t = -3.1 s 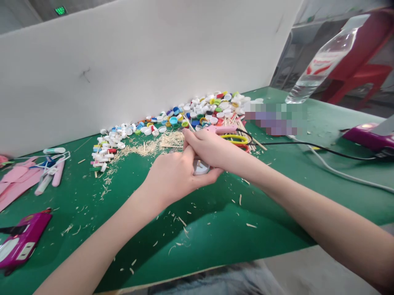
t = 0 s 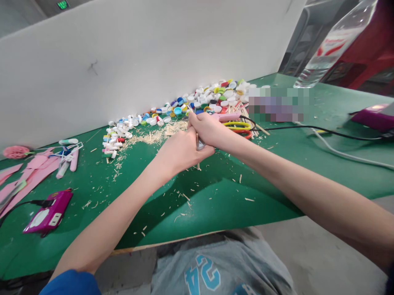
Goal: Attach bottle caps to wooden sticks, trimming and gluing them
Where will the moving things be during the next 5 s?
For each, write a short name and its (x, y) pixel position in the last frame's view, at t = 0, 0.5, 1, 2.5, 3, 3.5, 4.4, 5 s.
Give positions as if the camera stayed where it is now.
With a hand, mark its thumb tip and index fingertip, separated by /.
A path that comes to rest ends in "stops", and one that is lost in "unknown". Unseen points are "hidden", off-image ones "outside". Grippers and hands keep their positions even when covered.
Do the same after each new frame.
white bottle cap: (200, 144) (199, 145) (199, 145) (146, 141) (149, 143) (143, 140) (153, 144) (153, 145)
wooden stick: (197, 139) (197, 139) (196, 140) (150, 132) (154, 134) (148, 129) (158, 127) (158, 131)
scissors with red and yellow handles: (236, 129) (236, 129) (236, 129) (236, 129) (219, 130) (209, 122) (188, 144) (186, 146)
left hand: (207, 146)/(198, 140) (205, 146)/(198, 141) (206, 147)/(199, 143) (152, 142)/(150, 136) (153, 145)/(151, 139) (149, 142)/(146, 136) (155, 143)/(150, 140) (158, 146)/(152, 140)

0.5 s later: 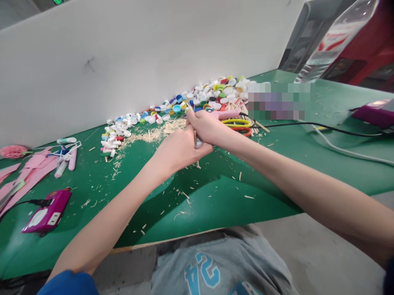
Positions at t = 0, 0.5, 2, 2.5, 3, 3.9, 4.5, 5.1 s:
white bottle cap: (198, 143) (198, 143) (144, 139) (147, 141) (142, 138) (151, 142) (152, 143) (149, 148)
wooden stick: (196, 137) (195, 137) (149, 130) (153, 132) (147, 127) (157, 125) (157, 129) (152, 138)
scissors with red and yellow handles: (234, 127) (234, 127) (234, 127) (218, 128) (208, 119) (187, 142) (185, 144) (181, 148)
left hand: (204, 144)/(198, 138) (205, 144)/(198, 141) (150, 141)/(149, 134) (151, 144)/(150, 137) (147, 140)/(144, 135) (154, 141)/(149, 138) (157, 144)/(150, 138) (157, 148)/(148, 138)

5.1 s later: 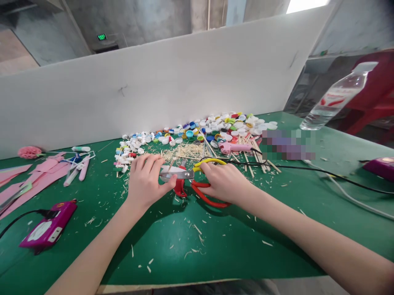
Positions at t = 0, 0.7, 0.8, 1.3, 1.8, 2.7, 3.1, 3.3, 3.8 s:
white bottle cap: (166, 173) (166, 185) (165, 185) (162, 187) (165, 181) (169, 170) (168, 172) (167, 174) (168, 177)
wooden stick: (170, 164) hidden hidden hidden hidden (169, 152) (167, 154) (172, 158) (174, 163)
scissors with red and yellow handles: (197, 178) (193, 189) (193, 189) (189, 193) (190, 194) (195, 181) (196, 182) stops
left hand: (173, 174)/(166, 164) (176, 181)/(160, 180) (176, 180)/(161, 179) (170, 180)/(158, 184) (167, 177)/(159, 185) (161, 161)/(169, 175) (161, 161)/(168, 171) (162, 162)/(167, 169) (163, 167)/(168, 176)
right hand: (198, 183)/(205, 173) (192, 193)/(200, 182) (191, 194)/(200, 183) (187, 202)/(197, 188) (186, 203)/(196, 190) (185, 185)/(201, 184) (186, 192)/(198, 185) stops

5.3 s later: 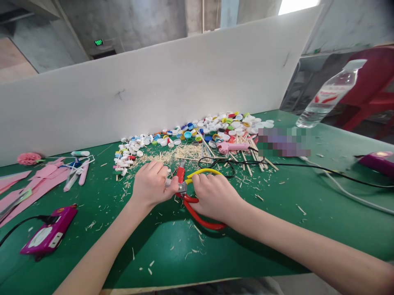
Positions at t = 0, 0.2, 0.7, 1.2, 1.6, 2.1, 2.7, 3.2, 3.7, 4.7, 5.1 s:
wooden stick: hidden hidden (173, 162) (171, 164) (178, 168) (179, 168) hidden hidden hidden (179, 160) (174, 160)
scissors with red and yellow handles: (191, 193) (191, 193) (196, 178) (196, 180) (196, 184) (197, 184) (193, 189) (190, 188) (190, 190) (198, 178) (193, 178)
left hand: (175, 176)/(165, 182) (174, 174)/(166, 182) (149, 165)/(148, 154) (169, 171)/(167, 173) (171, 178)/(173, 179) (173, 179)/(175, 179) (179, 179)/(169, 178) (181, 178)/(166, 180) (176, 175)/(166, 181) (175, 170)/(171, 166) (166, 166)/(169, 179)
right hand: (190, 196)/(197, 189) (190, 197)/(198, 189) (193, 181)/(206, 179) (183, 187)/(200, 183) (183, 191)/(196, 184) (189, 183)/(201, 185) (196, 187)/(198, 182) (194, 187)/(197, 183) (193, 190)/(196, 186) (185, 178)/(201, 180) (182, 191)/(196, 189)

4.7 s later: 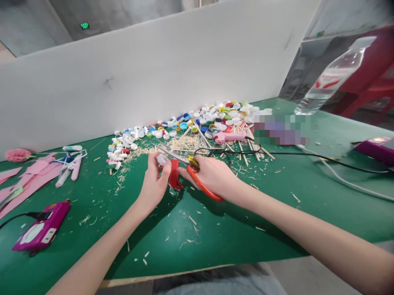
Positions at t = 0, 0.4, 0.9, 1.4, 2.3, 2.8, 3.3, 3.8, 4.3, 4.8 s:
white bottle cap: (162, 161) (158, 163) (162, 167) (162, 169) hidden hidden hidden (163, 174) (163, 163) (164, 170)
wooden stick: (173, 151) (167, 150) (173, 145) (173, 147) (164, 162) (165, 161) (167, 160) (168, 159) (173, 148) (170, 155)
scissors with red and yellow handles: (193, 168) (188, 169) (188, 169) (189, 170) (187, 175) (185, 178) (184, 181) (188, 174) (191, 166) (190, 169)
left hand: (169, 161)/(165, 157) (158, 157)/(162, 170) (156, 153)/(158, 178) (156, 154)/(156, 180) (174, 172)/(158, 169) (176, 175)/(158, 172) (173, 172)/(159, 174) (171, 169)/(164, 156) (173, 162)/(167, 157) (165, 163)/(166, 166)
right hand: (179, 168)/(196, 170) (175, 182)/(191, 179) (176, 181)/(191, 178) (175, 178)/(192, 177) (188, 176)/(194, 168) (187, 179)/(192, 172) (187, 180)/(192, 175) (185, 173)/(196, 168) (178, 176)/(197, 169) (177, 186)/(193, 171)

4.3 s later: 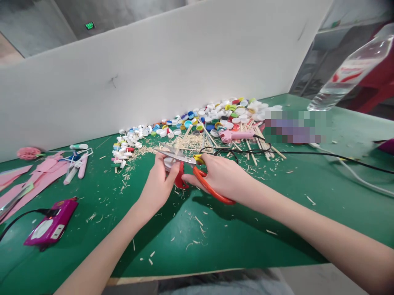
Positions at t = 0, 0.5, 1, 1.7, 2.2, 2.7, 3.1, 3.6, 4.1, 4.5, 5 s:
white bottle cap: (169, 163) (170, 169) (169, 175) (168, 183) hidden hidden hidden hidden (176, 155) (167, 166) (170, 173)
wooden stick: (179, 147) (176, 155) (176, 157) (177, 159) (176, 154) (168, 163) (167, 163) (169, 161) (188, 136) (181, 145) (179, 154)
scissors with red and yellow handles: (198, 166) (196, 169) (196, 171) (197, 176) (199, 168) (192, 179) (190, 181) (191, 178) (203, 158) (197, 166) (196, 169)
left hand: (179, 162)/(173, 157) (171, 163)/(172, 165) (175, 166)/(179, 173) (176, 175)/(182, 183) (167, 164)/(161, 152) (180, 170)/(168, 172) (178, 169)/(167, 174) (176, 167)/(169, 171) (162, 162)/(158, 152) (173, 164)/(172, 157) (169, 160)/(175, 168)
right hand: (184, 177)/(203, 170) (184, 187)/(199, 171) (184, 185)/(198, 170) (193, 181)/(199, 172) (204, 170)/(207, 164) (195, 180)/(199, 175) (196, 183)/(199, 177) (193, 181)/(197, 174) (193, 166)/(205, 155) (183, 185)/(199, 163) (187, 182)/(198, 163)

